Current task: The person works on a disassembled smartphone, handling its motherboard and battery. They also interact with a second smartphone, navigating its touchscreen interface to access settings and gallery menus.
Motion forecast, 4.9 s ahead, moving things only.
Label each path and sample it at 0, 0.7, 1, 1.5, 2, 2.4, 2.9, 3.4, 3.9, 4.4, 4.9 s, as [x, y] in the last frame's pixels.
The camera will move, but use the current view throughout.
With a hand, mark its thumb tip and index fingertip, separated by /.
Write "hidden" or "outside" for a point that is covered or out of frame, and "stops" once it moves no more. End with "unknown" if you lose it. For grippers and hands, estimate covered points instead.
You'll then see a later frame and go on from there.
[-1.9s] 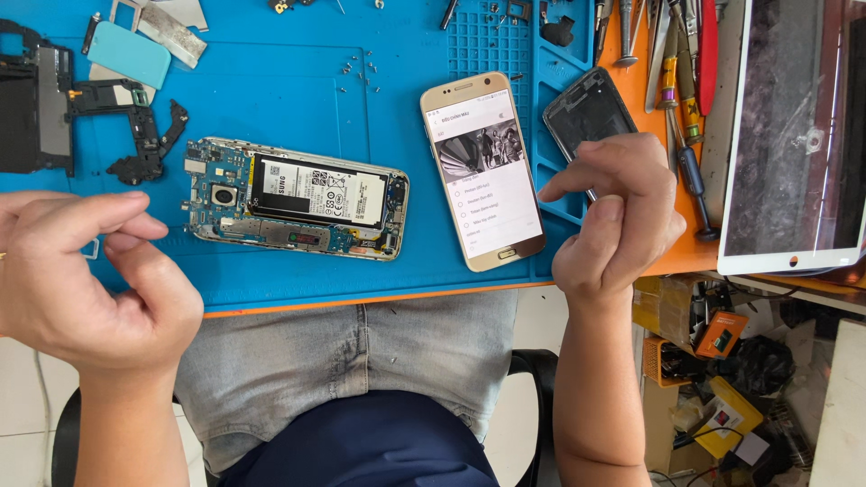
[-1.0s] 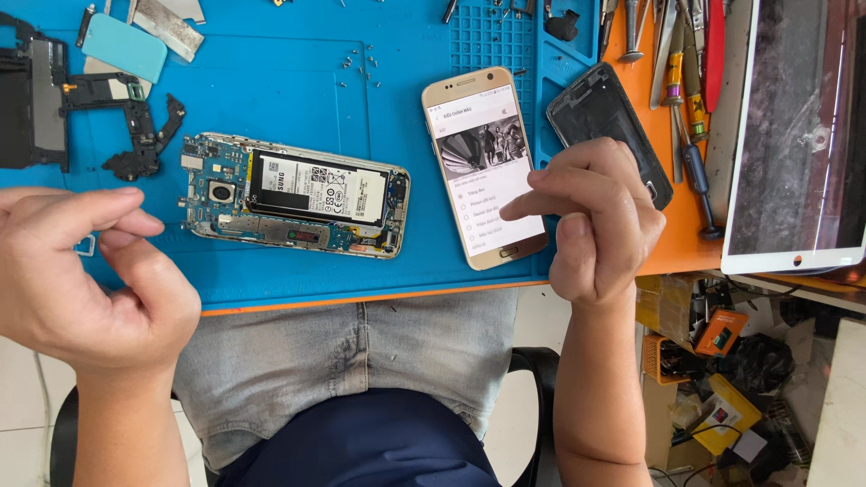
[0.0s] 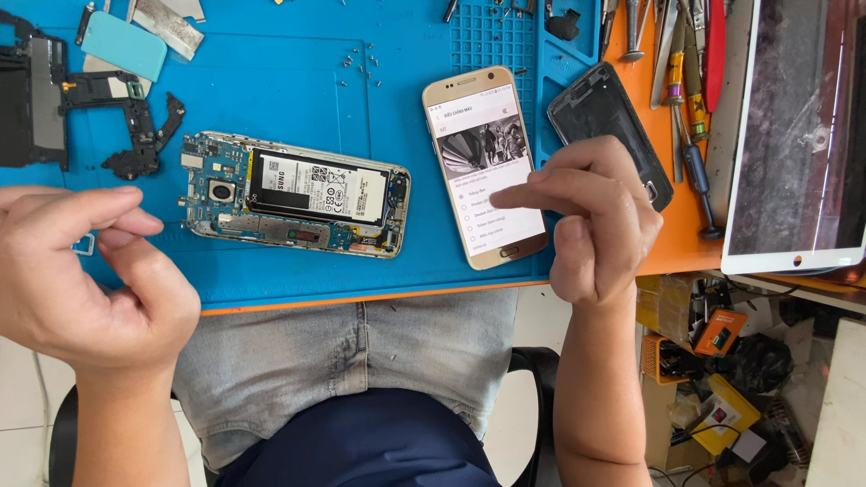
right hand: [568, 214]/[540, 181] [593, 200]/[563, 174] [596, 206]/[562, 189] [575, 208]/[546, 211] [588, 207]/[558, 212] [591, 207]/[563, 213] [566, 205]/[519, 179] [580, 165]/[557, 131] [563, 172]/[549, 126] [600, 193]/[572, 181] [568, 256]/[534, 246]

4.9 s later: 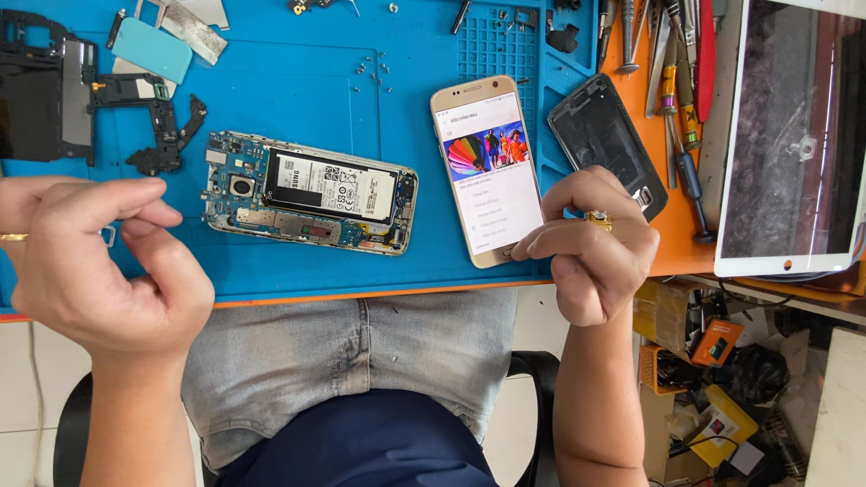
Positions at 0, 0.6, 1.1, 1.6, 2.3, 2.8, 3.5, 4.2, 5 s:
opened phone chassis with battery: [310, 193] [310, 193] [310, 193] [333, 197] [303, 192] [368, 192] [356, 192] [327, 208] [324, 215]
blue phone motherboard: [245, 207] [245, 207] [245, 207] [254, 190] [380, 197] [386, 252] [309, 311] [259, 310] [258, 248]
left hand: [123, 219]/[147, 182] [104, 238]/[150, 211] [82, 256]/[103, 219] [189, 203]/[182, 151] [259, 226]/[238, 225] [346, 210]/[312, 209] [323, 202]/[318, 197] [231, 345]/[237, 302] [230, 268]/[231, 238]
right hand: [565, 255]/[533, 247] [604, 232]/[572, 228] [403, 244]/[398, 218] [301, 254]/[303, 220] [343, 246]/[363, 247] [335, 256]/[354, 239] [331, 266]/[337, 241] [369, 242]/[325, 203] [375, 215]/[354, 219]

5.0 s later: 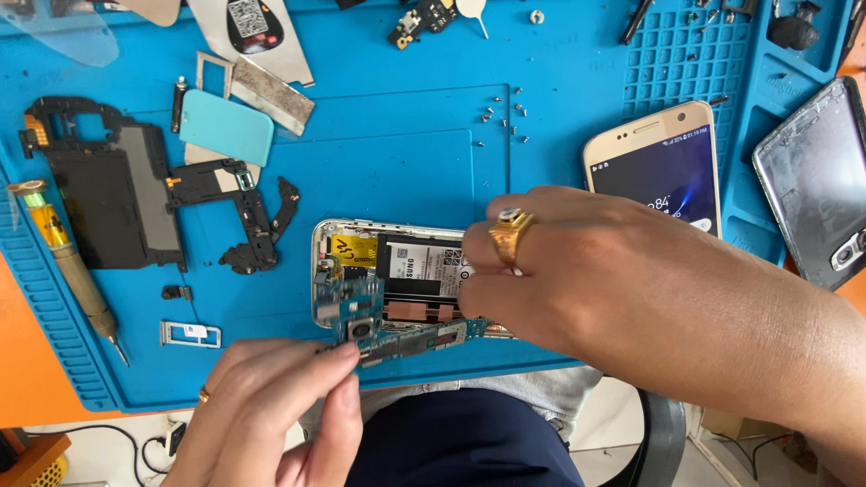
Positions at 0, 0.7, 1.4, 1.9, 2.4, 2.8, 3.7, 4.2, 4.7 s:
opened phone chassis with battery: [440, 277] [413, 286] [387, 292] [371, 295] [379, 296] [383, 296] [392, 292] [390, 288] [392, 278]
blue phone motherboard: [376, 335] [362, 311] [347, 310] [360, 297] stops
black curved tweezers: outside outside outside outside [137, 304] [301, 363] [359, 345] [325, 345] [245, 268]
left hand: [357, 381]/[353, 344] [344, 335]/[338, 325] [312, 348]/[326, 326] outside outside [292, 372]/[283, 349] [303, 346]/[346, 334] [301, 348]/[312, 333] [220, 289]/[240, 251]
right hand: [514, 295]/[490, 306] [466, 339]/[473, 318] [390, 335]/[404, 314] [399, 322]/[409, 303] [398, 311]/[417, 297] [398, 311]/[413, 297] [403, 327]/[409, 301] [405, 323]/[408, 296] [380, 349]/[384, 203]

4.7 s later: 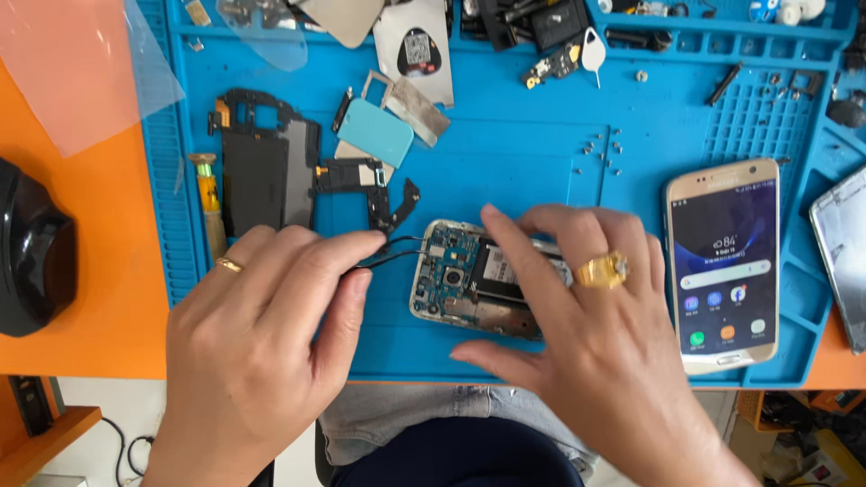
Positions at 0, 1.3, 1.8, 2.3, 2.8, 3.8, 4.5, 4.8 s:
opened phone chassis with battery: [501, 277] [496, 333] [497, 329] [503, 312] [517, 290] [484, 302] [478, 304] [478, 305]
blue phone motherboard: [456, 296] [443, 339] [442, 336] [446, 321] [455, 318] [448, 313] [442, 317] [443, 318]
black curved tweezers: [379, 254] [402, 318] [390, 316] [406, 301] [368, 281] hidden hidden hidden
left hand: [362, 268]/[376, 240] [393, 327]/[400, 299] [389, 314]/[392, 298] [399, 311]/[405, 283] [362, 296]/[360, 271] [336, 271]/[327, 287] [345, 260]/[325, 294] [346, 333]/[347, 312]
right hand: [457, 346]/[491, 217] [468, 340]/[507, 327] [467, 350]/[471, 335] [455, 349]/[476, 318] [461, 350]/[452, 255] [456, 353]/[447, 239] [447, 349]/[445, 245] [451, 353]/[442, 250]

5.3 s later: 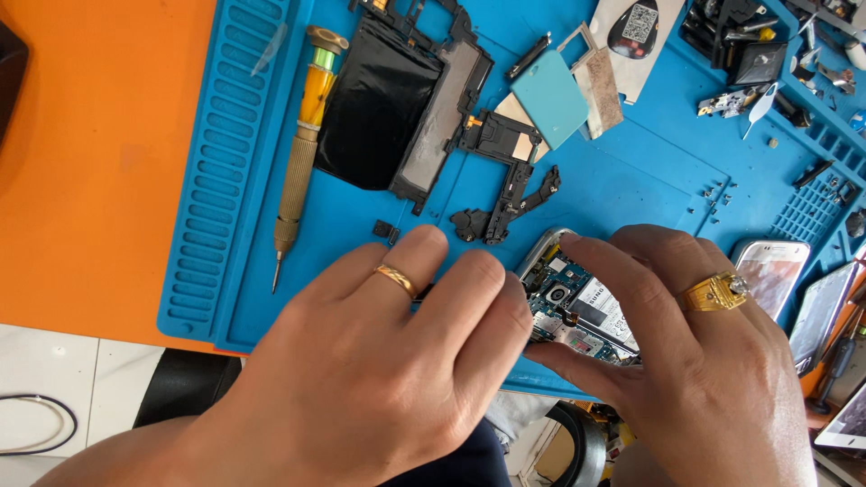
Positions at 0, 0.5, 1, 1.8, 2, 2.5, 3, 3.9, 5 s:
black curved tweezers: [422, 292] [430, 301] [441, 300] [437, 308] [424, 305] [435, 305] [436, 304] hidden [526, 311]
left hand: [514, 299]/[489, 307] [513, 331]/[507, 302] [519, 322]/[510, 302] [502, 339]/[503, 310] [497, 332]/[501, 305] [511, 328]/[504, 306] [514, 323]/[509, 306] [511, 316]/[506, 307] [504, 350]/[538, 286]
right hand: [533, 354]/[575, 237] [534, 359]/[575, 233] [533, 351]/[576, 235] [536, 353]/[577, 235] [537, 356]/[576, 232] [535, 353]/[577, 235] [534, 354]/[578, 234] [538, 351]/[578, 234] [552, 348]/[620, 292]

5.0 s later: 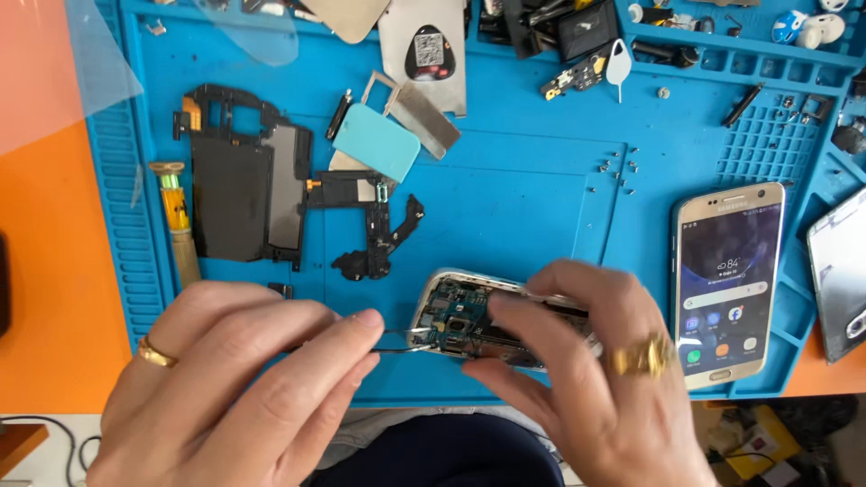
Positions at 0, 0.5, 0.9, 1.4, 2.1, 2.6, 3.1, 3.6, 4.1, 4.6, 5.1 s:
opened phone chassis with battery: [501, 327] [515, 337] [516, 338] [538, 307] [527, 298] [528, 307] [531, 297] [521, 309] [521, 314] [524, 313] [534, 308]
blue phone motherboard: [460, 337] [456, 343] [459, 343] [474, 320] [466, 313] [465, 314] [469, 309] [461, 317] [472, 325] [469, 323] [467, 318]
black curved tweezers: [386, 342] [447, 338] [452, 334] [424, 364] [425, 404] [430, 408] [437, 410] [442, 412] [431, 390] [443, 375] [439, 363]
left hand: [380, 381]/[379, 320] [449, 356]/[434, 322] [443, 354]/[437, 307] [435, 343]/[432, 304] [407, 336]/[442, 310] [415, 347]/[449, 321] [421, 351]/[452, 321] [435, 370]/[455, 332] [451, 345]/[461, 293] [440, 314]/[457, 279] [443, 325]/[454, 272]
right hand: [464, 364]/[500, 300] [480, 368]/[471, 352] [485, 376]/[469, 357] [472, 363]/[493, 290] [465, 352]/[478, 269] [473, 358]/[482, 279] [466, 350]/[482, 275] [470, 370]/[477, 308] [485, 381]/[497, 324] [483, 369]/[481, 310] [465, 370]/[492, 275]

